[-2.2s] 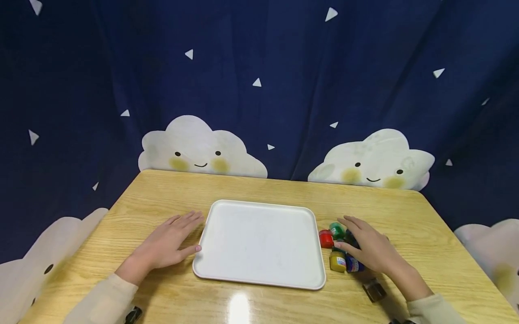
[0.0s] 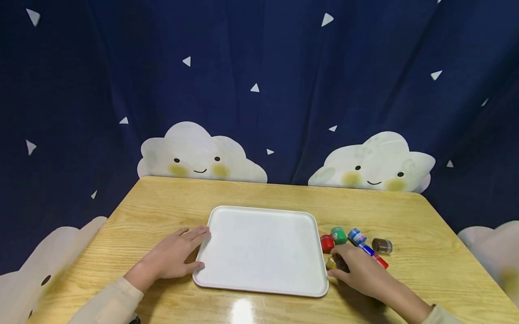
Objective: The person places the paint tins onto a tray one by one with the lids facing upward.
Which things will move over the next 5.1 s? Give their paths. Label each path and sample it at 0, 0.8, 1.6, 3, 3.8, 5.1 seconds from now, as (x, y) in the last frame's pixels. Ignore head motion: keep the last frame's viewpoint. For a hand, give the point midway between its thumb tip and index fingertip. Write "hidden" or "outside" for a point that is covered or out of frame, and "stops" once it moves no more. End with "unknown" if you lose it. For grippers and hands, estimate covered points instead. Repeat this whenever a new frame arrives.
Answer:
yellow paint tin: (332, 265) (330, 262) (329, 265) (326, 262) (308, 249) (263, 233)
right hand: (331, 267) (328, 266) (327, 269) (322, 266) (306, 251) (262, 235)

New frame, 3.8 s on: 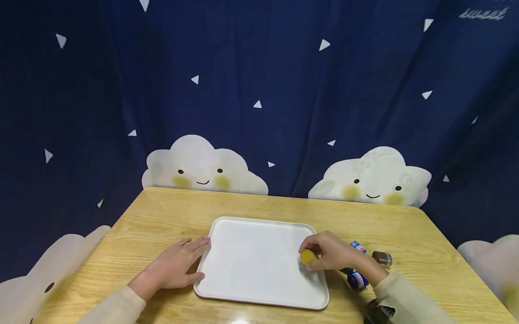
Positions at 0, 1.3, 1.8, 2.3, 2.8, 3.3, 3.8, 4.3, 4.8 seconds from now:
yellow paint tin: (308, 257) (264, 242) (251, 238) (244, 237) (240, 237) stops
right hand: (306, 261) (263, 244) (249, 240) (243, 239) (239, 240) (241, 239) (260, 238) (286, 245) (304, 251)

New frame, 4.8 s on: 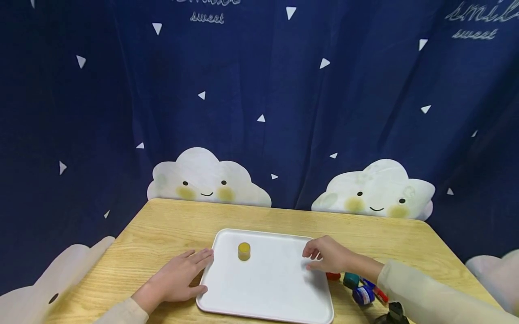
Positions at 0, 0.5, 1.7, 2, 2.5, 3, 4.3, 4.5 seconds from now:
red paint tin: (333, 274) (333, 274) (332, 270) (332, 270) (332, 265) (324, 257) (291, 257) (286, 255)
right hand: (307, 263) (325, 262) (329, 276) (330, 276) (328, 267) (319, 257) (290, 257) (285, 255)

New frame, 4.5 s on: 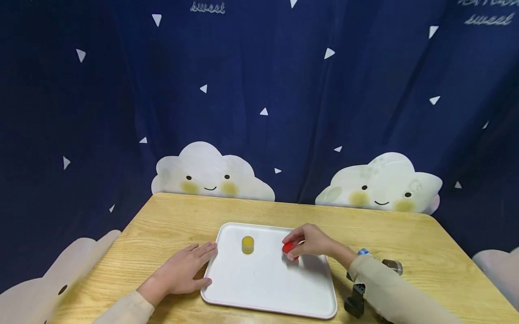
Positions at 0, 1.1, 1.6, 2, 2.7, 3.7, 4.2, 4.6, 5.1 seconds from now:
red paint tin: (289, 249) (272, 246) (267, 246) stops
right hand: (289, 250) (271, 245) (265, 245) (263, 246) (275, 241) (326, 250) (350, 261) (360, 276) (365, 288)

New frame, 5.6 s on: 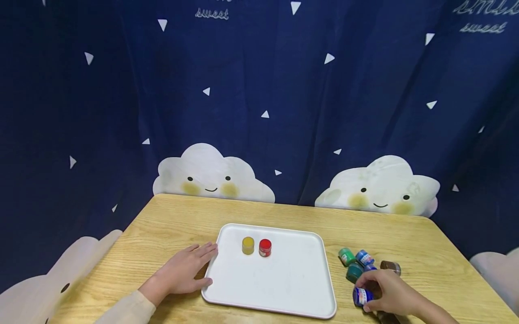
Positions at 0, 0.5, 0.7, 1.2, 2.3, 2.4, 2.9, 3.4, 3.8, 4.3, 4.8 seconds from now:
dark blue paint tin: (362, 297) (361, 294) (358, 291) (346, 282) (314, 263) (312, 261) (298, 256) (289, 253) (285, 251) stops
right hand: (361, 298) (358, 295) (355, 292) (342, 283) (314, 265) (311, 263) (297, 257) (287, 253) (283, 252) stops

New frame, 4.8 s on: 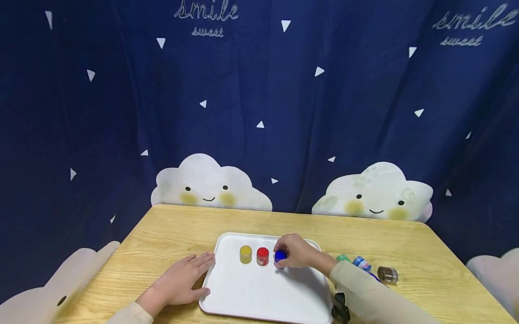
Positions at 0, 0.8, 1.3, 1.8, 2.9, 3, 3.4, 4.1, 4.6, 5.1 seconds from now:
right hand: (278, 259) (299, 257) (317, 255) (335, 254) (342, 256) (341, 256) (340, 259) stops

